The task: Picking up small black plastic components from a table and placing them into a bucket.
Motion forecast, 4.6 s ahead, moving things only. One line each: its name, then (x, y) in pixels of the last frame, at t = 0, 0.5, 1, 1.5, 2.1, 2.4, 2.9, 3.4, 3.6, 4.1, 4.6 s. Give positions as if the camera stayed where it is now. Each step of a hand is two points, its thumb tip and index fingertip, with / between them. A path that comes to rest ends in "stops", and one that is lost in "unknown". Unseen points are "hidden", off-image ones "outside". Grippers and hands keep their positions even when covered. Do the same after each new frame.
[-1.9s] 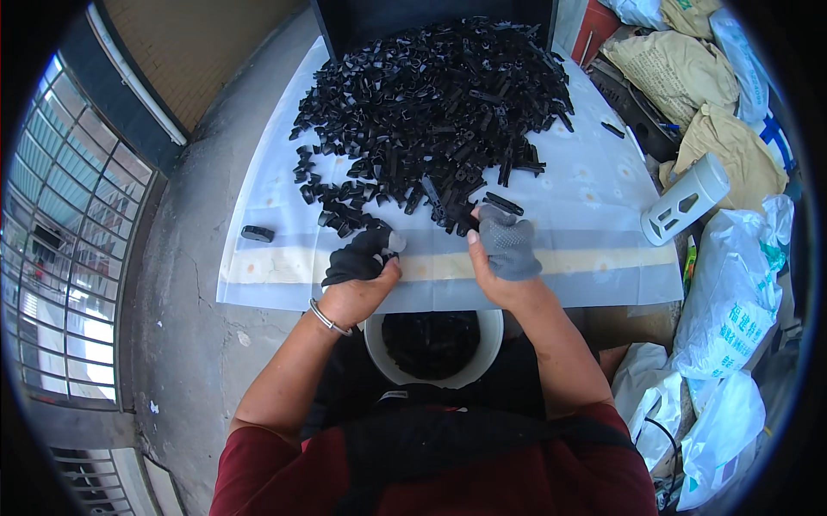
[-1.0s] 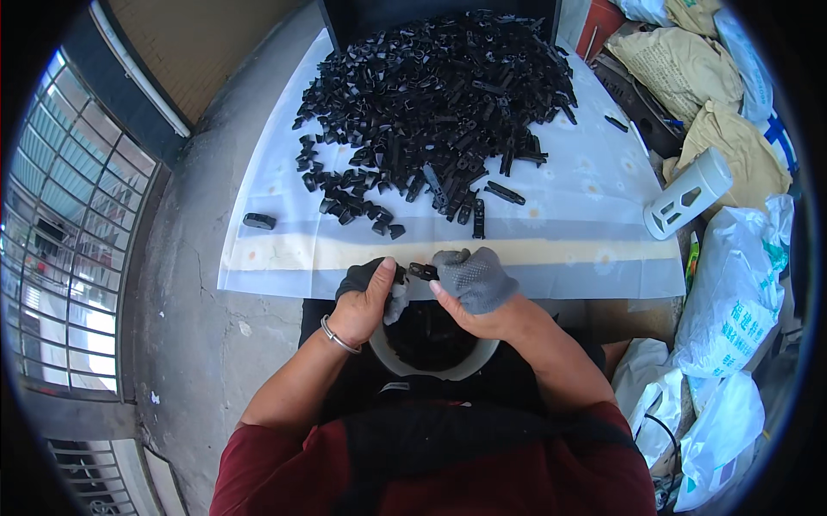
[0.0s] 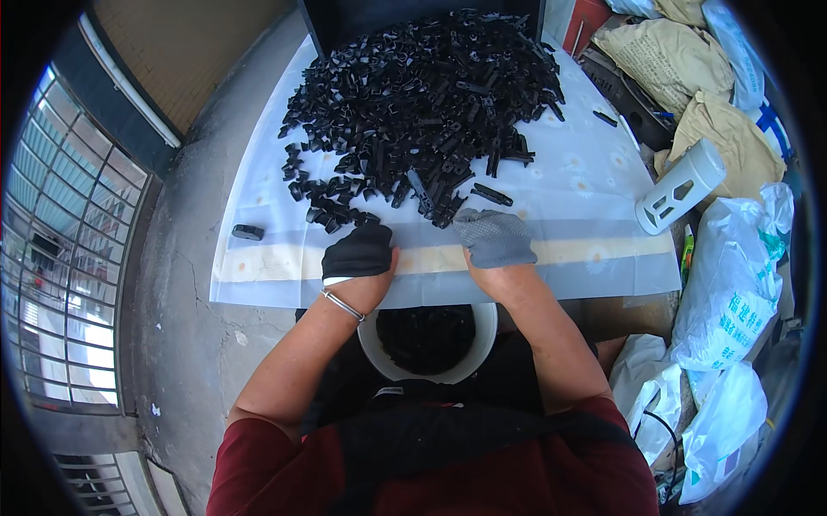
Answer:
long black plastic piece: (446, 241) (424, 263) (400, 287) (400, 285) hidden hidden hidden hidden hidden hidden hidden
long black plastic piece: hidden hidden (392, 234) (392, 234) (392, 234) (402, 238) (418, 244) (392, 305) (395, 300) (388, 286) hidden
left hand: (390, 249)/(382, 238) (369, 252)/(367, 243) (397, 295)/(404, 272) (377, 276)/(387, 298) (383, 280)/(377, 289) (371, 240)/(372, 222) (349, 251)/(354, 233) (386, 304)/(395, 263) (390, 300)/(394, 274) (362, 268)/(373, 295) (373, 279)/(376, 299)
right hand: (460, 236)/(464, 228) (430, 202)/(431, 185) (422, 291)/(417, 279) (412, 306)/(413, 285) (408, 309)/(404, 297) (412, 248)/(406, 239) (417, 252)/(414, 235) (404, 313)/(396, 293) (398, 313)/(394, 294) (406, 299)/(408, 280) (391, 311)/(386, 299)

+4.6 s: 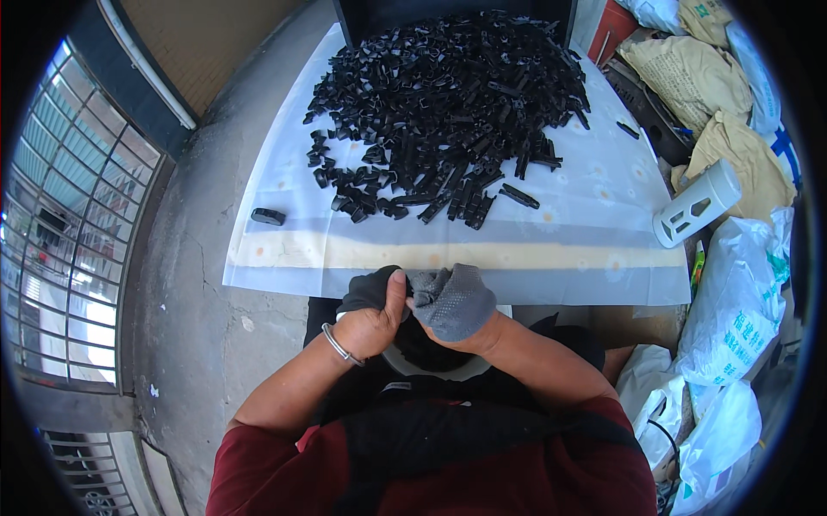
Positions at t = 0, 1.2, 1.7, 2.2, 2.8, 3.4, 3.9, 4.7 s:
long black plastic piece: (433, 209) (439, 231) (417, 291) (416, 280) hidden hidden hidden hidden
long black plastic piece: (413, 200) (413, 200) (413, 200) (413, 200) (431, 225) (442, 242) (415, 273) (422, 297)
small black plastic cap: hidden (411, 236) (411, 236) (411, 236) (403, 216) (404, 260) hidden hidden
left hand: (399, 271)/(400, 292) (394, 250)/(395, 247) (411, 280)/(414, 290) (395, 263)/(400, 287) (405, 243)/(405, 231) (399, 256)/(393, 252) (393, 264)/(411, 278) (388, 255)/(385, 256)
right hand: (413, 305)/(410, 292) (447, 255)/(447, 247) (424, 300)/(423, 279) (431, 297)/(435, 285) (427, 229)/(418, 220) (459, 255)/(457, 244) (419, 294)/(428, 276) (461, 256)/(468, 240)

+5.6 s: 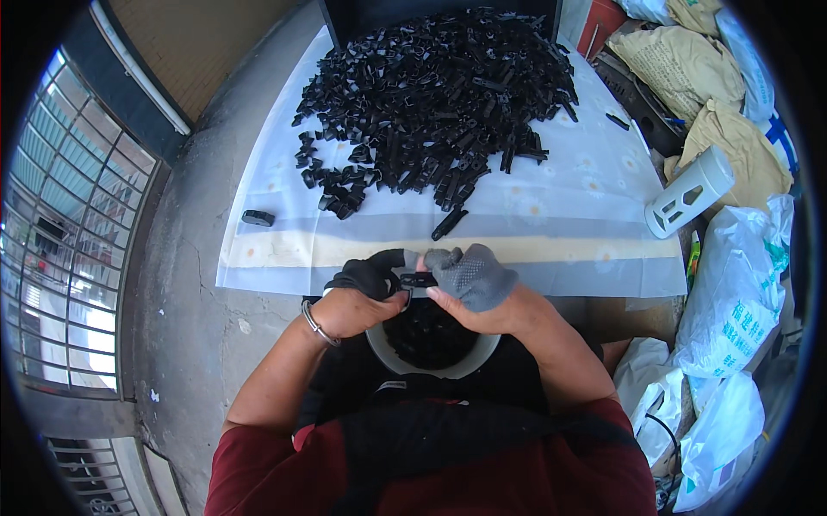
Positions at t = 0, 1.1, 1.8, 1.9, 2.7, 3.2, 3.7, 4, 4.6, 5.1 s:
long black plastic piece: (417, 279) (399, 311) hidden hidden hidden hidden hidden hidden hidden hidden
long black plastic piece: (448, 224) (448, 224) (442, 242) (442, 240) (412, 276) hidden hidden hidden hidden hidden
long black plastic piece: hidden hidden hidden hidden hidden hidden hidden (447, 214) (406, 270) (405, 273)
left hand: (400, 289)/(408, 261) (374, 243)/(357, 240) (377, 254)/(366, 239) (382, 262)/(372, 247) (384, 258)/(391, 288) (400, 274)/(400, 291) (380, 211)/(375, 200) (386, 235)/(379, 225) (398, 268)/(399, 268) (387, 255)/(395, 282)
right hand: (437, 285)/(429, 264) (428, 292)/(427, 286) (460, 248)/(454, 239) (456, 251)/(451, 242) (431, 286)/(435, 274) (417, 301)/(413, 291) (451, 210)/(454, 197) (466, 227)/(468, 218) (410, 284)/(417, 273) (421, 290)/(422, 277)

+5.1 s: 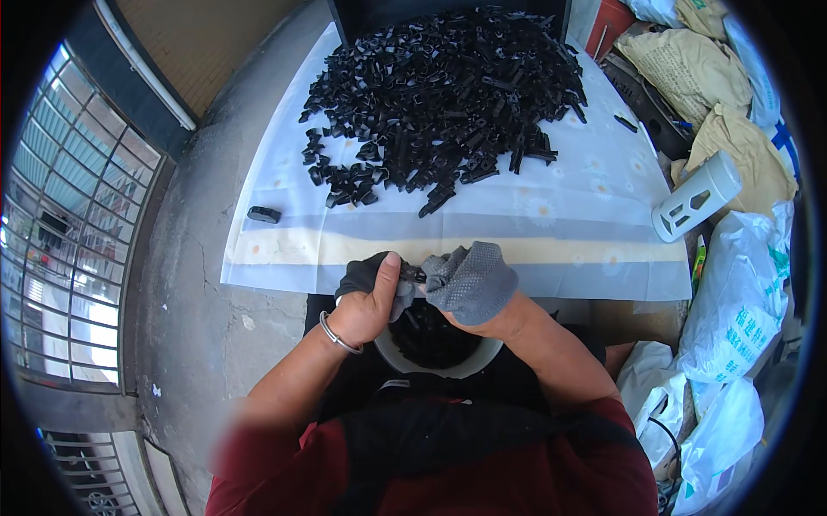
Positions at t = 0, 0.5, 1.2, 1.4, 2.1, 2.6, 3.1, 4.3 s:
long black plastic piece: (437, 203) (437, 203) (429, 229) (408, 254) (409, 270) (415, 294) hidden hidden
long black plastic piece: hidden hidden (442, 190) (442, 190) (442, 190) (442, 190) (442, 213) (419, 269)
left hand: (395, 255)/(402, 281) (398, 257)/(395, 272) (376, 234)/(367, 227) (388, 248)/(390, 245) (387, 255)/(397, 275) (384, 251)/(371, 251) (350, 226)/(350, 215) (380, 252)/(399, 280)
right hand: (428, 289)/(429, 276) (425, 290)/(422, 280) (452, 237)/(445, 234) (430, 267)/(427, 262) (428, 287)/(431, 279) (425, 264)/(431, 248) (459, 227)/(450, 223) (431, 281)/(436, 268)

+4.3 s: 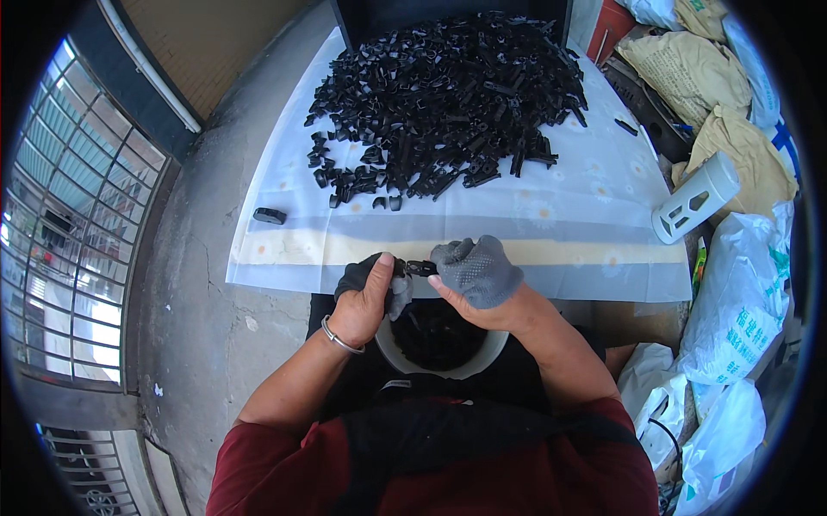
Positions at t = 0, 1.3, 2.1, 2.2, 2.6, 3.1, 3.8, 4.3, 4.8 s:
long black plastic piece: hidden (464, 217) (418, 268) (413, 267) (417, 269) hidden hidden hidden hidden
long black plastic piece: hidden hidden hidden hidden hidden hidden (472, 199) (431, 220) (421, 193)
left hand: (382, 253)/(401, 280) (374, 231)/(381, 218) (410, 261)/(417, 258) (399, 258)/(414, 263) (400, 250)/(403, 280) (404, 248)/(390, 237) (379, 236)/(374, 227) (371, 239)/(370, 229) (350, 253)/(350, 242)
right hand: (432, 281)/(437, 268) (469, 225)/(465, 214) (419, 283)/(423, 262) (417, 284)/(422, 267) (437, 283)/(437, 274) (487, 204)/(486, 187) (486, 206)/(486, 200) (447, 229)/(451, 225) (413, 136)/(419, 121)

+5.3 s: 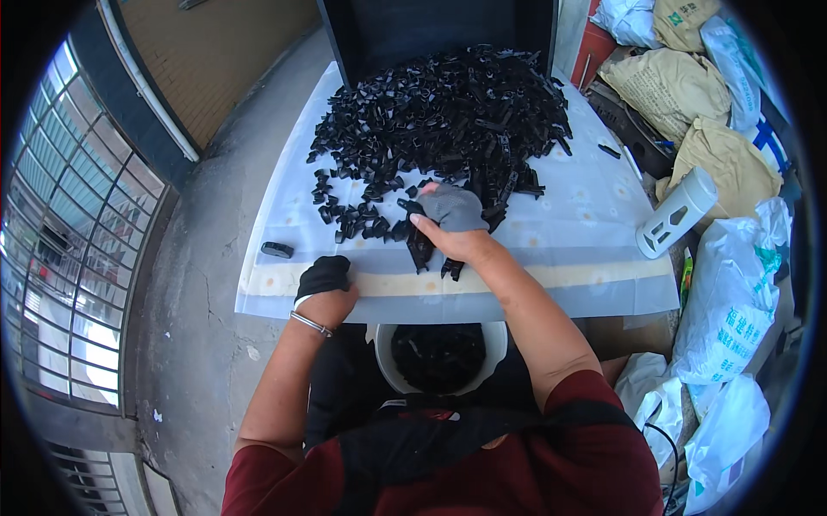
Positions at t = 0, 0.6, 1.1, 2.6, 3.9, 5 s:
long black plastic piece: (411, 206) (425, 307) (442, 305) hidden hidden hidden
long black plastic piece: hidden hidden hidden (470, 244) (424, 322) hidden
left hand: (350, 280)/(345, 273) (428, 299)/(429, 290) (411, 289)/(422, 313) (372, 241)/(375, 227) (426, 329)/(430, 324) (420, 302)/(430, 300)
right hand: (417, 217)/(423, 205) (438, 314)/(438, 302) (451, 321)/(454, 295) (486, 267)/(480, 259) (442, 330)/(440, 315) (440, 325)/(439, 312)

